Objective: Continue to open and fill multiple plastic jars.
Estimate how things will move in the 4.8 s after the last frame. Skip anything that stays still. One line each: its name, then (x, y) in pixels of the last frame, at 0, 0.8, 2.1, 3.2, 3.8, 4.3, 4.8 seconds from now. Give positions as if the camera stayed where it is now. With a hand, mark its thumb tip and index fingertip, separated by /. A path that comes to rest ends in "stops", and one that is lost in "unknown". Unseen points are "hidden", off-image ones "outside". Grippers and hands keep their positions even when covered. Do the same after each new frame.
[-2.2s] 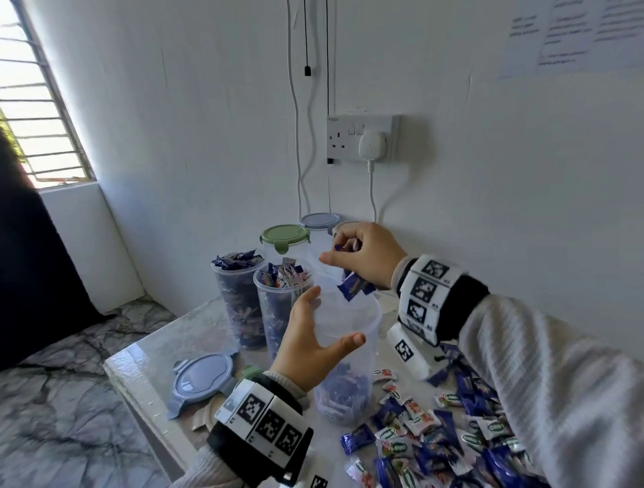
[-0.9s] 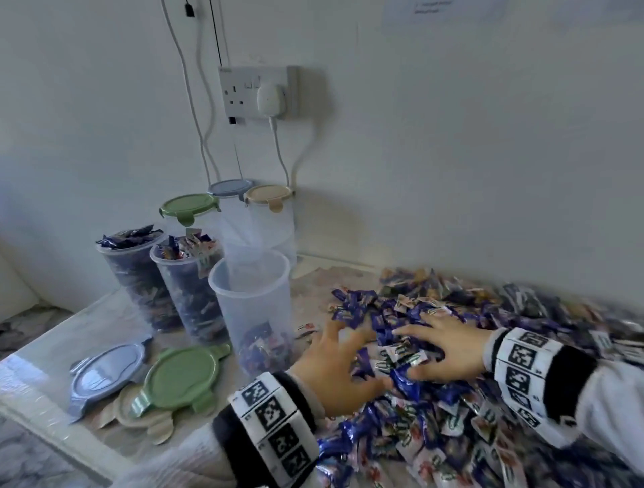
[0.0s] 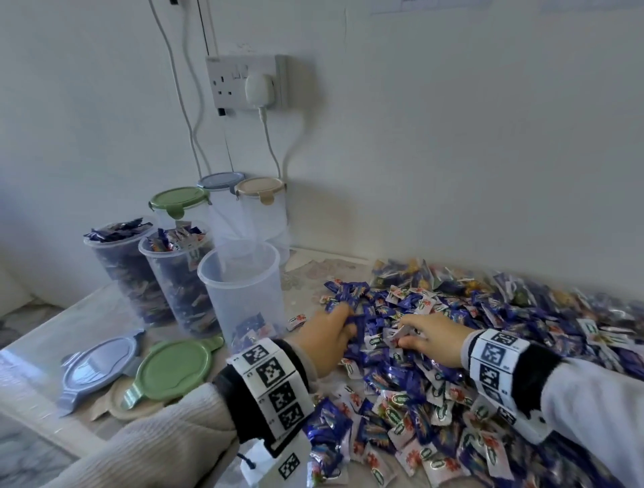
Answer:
handful of wrapped candies: (352, 327) (250, 220) hidden hidden hidden hidden hidden
handful of wrapped candies: (404, 333) (382, 297) (244, 203) hidden hidden hidden hidden
handful of wrapped candies: hidden hidden hidden (378, 363) (412, 382) (384, 347) (253, 207)
handful of wrapped candies: hidden hidden hidden (437, 355) (458, 396) (449, 352) (409, 306)
left hand: (354, 320)/(350, 324) (247, 213)/(253, 214) (251, 271)/(204, 242) (392, 383)/(388, 333) (419, 405)/(406, 356) (392, 344)/(380, 345) (251, 187)/(246, 191)
right hand: (398, 338)/(397, 339) (362, 296)/(363, 296) (208, 203)/(226, 219) (426, 383)/(412, 332) (450, 426)/(430, 355) (432, 360)/(438, 356) (388, 313)/(383, 291)

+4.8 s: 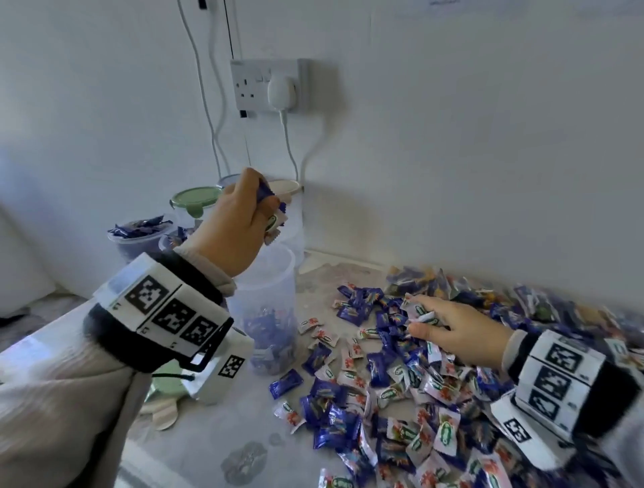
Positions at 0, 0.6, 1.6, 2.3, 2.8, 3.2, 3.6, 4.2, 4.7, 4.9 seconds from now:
handful of wrapped candies: (425, 316) (301, 208) hidden hidden hidden hidden hidden hidden hidden hidden
handful of wrapped candies: hidden hidden hidden hidden (381, 414) (336, 288) (255, 238) hidden hidden hidden
handful of wrapped candies: hidden hidden hidden hidden (458, 418) (456, 352) (414, 305) (273, 218) (268, 189) (262, 226)
left hand: (270, 190)/(265, 194) (266, 270)/(231, 239) (266, 272)/(240, 244) outside/(403, 403) (378, 419)/(389, 406) (343, 292)/(351, 292) (266, 237)/(264, 232) (277, 278)/(225, 239) (266, 279)/(218, 245) (267, 282)/(218, 246)
right hand: (403, 322)/(398, 299) (276, 219)/(276, 208) (309, 251)/(299, 252) outside/(444, 406) (453, 442)/(446, 416) (434, 358)/(436, 353) (389, 311)/(384, 295) (259, 223)/(270, 219) (234, 175)/(244, 204) (223, 210)/(239, 233)

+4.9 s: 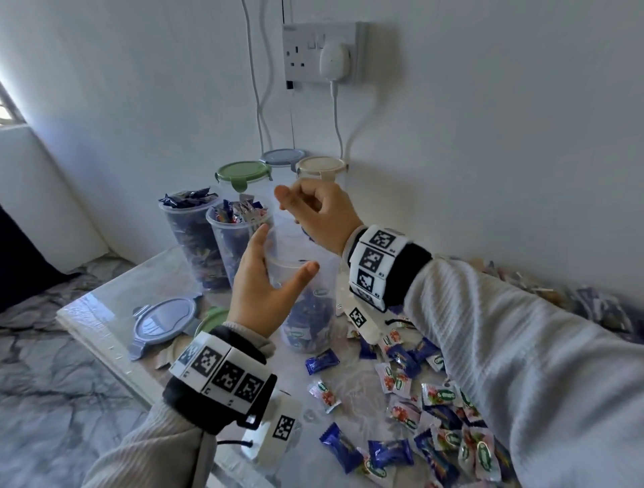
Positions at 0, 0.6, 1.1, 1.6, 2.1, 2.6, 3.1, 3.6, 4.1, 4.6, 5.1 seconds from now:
clear plastic jar without lid: (305, 290) (321, 294) (321, 294) (321, 294) (321, 294) (321, 294) (305, 292) (304, 291) (305, 293) (312, 290) (312, 290)
handful of wrapped candies: hidden hidden (508, 442) (501, 404) (381, 245) hidden hidden hidden hidden hidden hidden
handful of wrapped candies: hidden hidden (641, 480) (611, 420) (531, 315) (426, 252) (317, 229) (314, 214) hidden hidden hidden
left hand: (315, 262)/(265, 221) (412, 324)/(416, 300) outside/(539, 422) (502, 407)/(496, 408) (400, 218)/(397, 231) (325, 231)/(315, 233) (319, 261)/(278, 216) (315, 262)/(270, 216) (318, 257)/(270, 219) (432, 313)/(444, 294) outside/(501, 399)
right hand: (275, 185)/(287, 209) (482, 344)/(467, 310) outside/(599, 412) (592, 420)/(601, 417) (500, 309)/(510, 314) (401, 253)/(408, 255) (269, 211)/(287, 208) (288, 168)/(291, 181) (322, 197)/(294, 213) (496, 316)/(484, 304) outside/(508, 404)

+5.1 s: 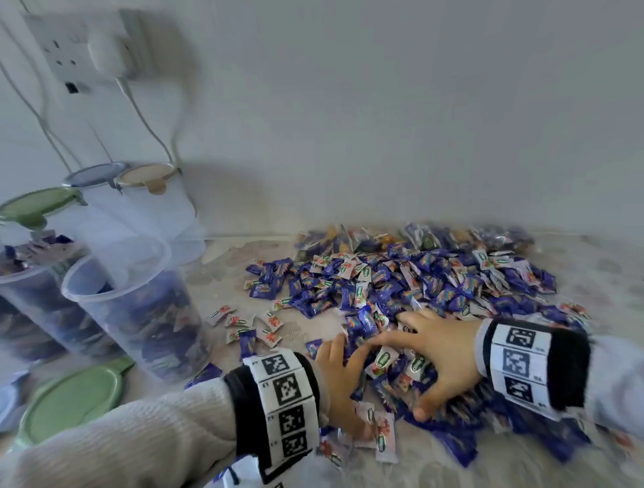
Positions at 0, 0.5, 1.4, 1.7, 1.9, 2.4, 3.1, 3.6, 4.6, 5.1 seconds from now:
clear plastic jar without lid: (143, 310) (143, 310) (143, 310) (143, 310) (143, 310) (141, 318) (126, 326) stops
handful of wrapped candies: hidden (351, 366) (113, 232) hidden hidden hidden hidden hidden hidden hidden
handful of wrapped candies: (404, 367) (395, 349) (302, 252) (211, 220) (141, 222) (124, 233) hidden hidden hidden hidden
handful of wrapped candies: hidden hidden hidden hidden hidden hidden hidden hidden (455, 447) (423, 433)
left hand: (367, 423)/(365, 336) (342, 368)/(342, 343) (131, 241)/(138, 226) (109, 249)/(109, 222) (131, 272)/(80, 247) (118, 283)/(69, 253) (108, 283)/(52, 271) (233, 405)/(193, 372) (341, 476)/(332, 382) (343, 466)/(340, 434)
right hand: (413, 414)/(368, 339) (386, 364)/(374, 337) (276, 265)/(282, 262) (190, 228)/(199, 221) (113, 225)/(131, 214) (61, 159)/(77, 203) (171, 225)/(158, 240) (431, 391)/(423, 373) (418, 463)/(457, 393) (394, 443)/(403, 407)

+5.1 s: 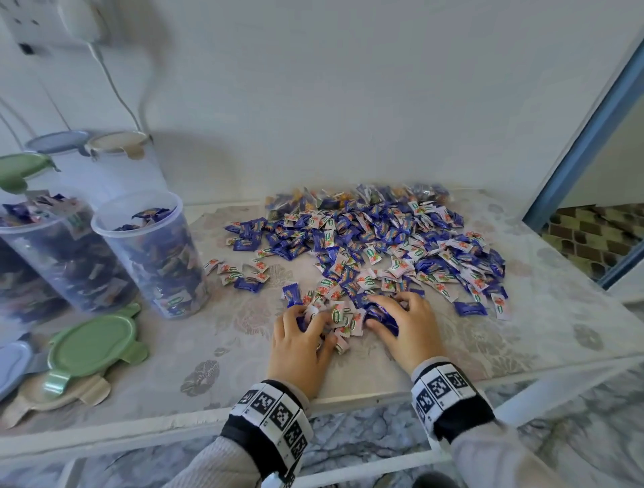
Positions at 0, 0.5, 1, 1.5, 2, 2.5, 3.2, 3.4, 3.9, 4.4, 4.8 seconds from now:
handful of wrapped candies: (314, 320) (303, 318) (247, 298) (147, 206) hidden hidden hidden hidden hidden hidden hidden
handful of wrapped candies: (384, 314) (401, 310) (410, 285) (354, 262) (319, 227) (156, 161) (126, 184) hidden hidden hidden hidden
left hand: (336, 336)/(328, 325) (325, 329)/(317, 327) (259, 292)/(251, 284) (144, 187)/(135, 184) (145, 173)/(145, 161) (158, 217)/(87, 197) (161, 225)/(97, 199) (158, 227)/(94, 202) (156, 218)/(97, 209) (160, 227)/(99, 211) (143, 228)/(104, 195)
right hand: (365, 324)/(370, 302) (389, 307)/(395, 300) (386, 278)/(394, 274) (329, 257)/(334, 254) (297, 224)/(301, 219) (133, 171)/(142, 167) (92, 133)/(76, 172) (95, 165)/(85, 176) (139, 179)/(107, 175) (148, 199)/(149, 178) (173, 180)/(148, 177)

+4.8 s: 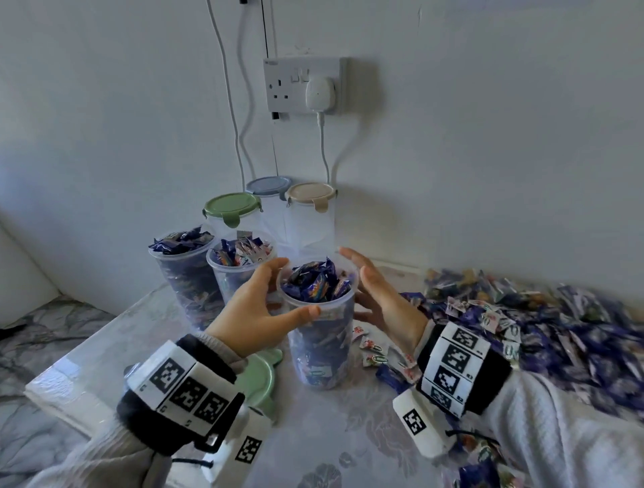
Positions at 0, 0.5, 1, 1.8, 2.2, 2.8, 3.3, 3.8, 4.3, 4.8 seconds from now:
clear plastic jar without lid: (319, 322) (306, 317) (288, 217) (265, 213) (267, 217) (268, 224) (269, 225) (263, 223) stops
clear jar with green lid: (233, 217) (233, 217) (233, 217) (233, 217) (233, 217) (233, 217) (233, 217) (233, 217) (227, 211) (216, 181)
left hand: (323, 314)/(293, 253) (302, 305)/(303, 241) (270, 202)/(302, 155) (251, 210)/(263, 182) (252, 219)/(263, 193) (255, 226)/(269, 200) (250, 226)/(269, 199) (240, 193)/(256, 179) (234, 218)/(236, 187) (235, 176)/(230, 142)
right hand: (359, 257)/(335, 246) (329, 299)/(352, 255) (306, 193)/(338, 153) (272, 213)/(285, 184) (272, 225)/(283, 196) (276, 222)/(284, 205) (272, 225)/(283, 204) (279, 228)/(278, 207) (281, 222)/(281, 204) (279, 216)/(280, 201)

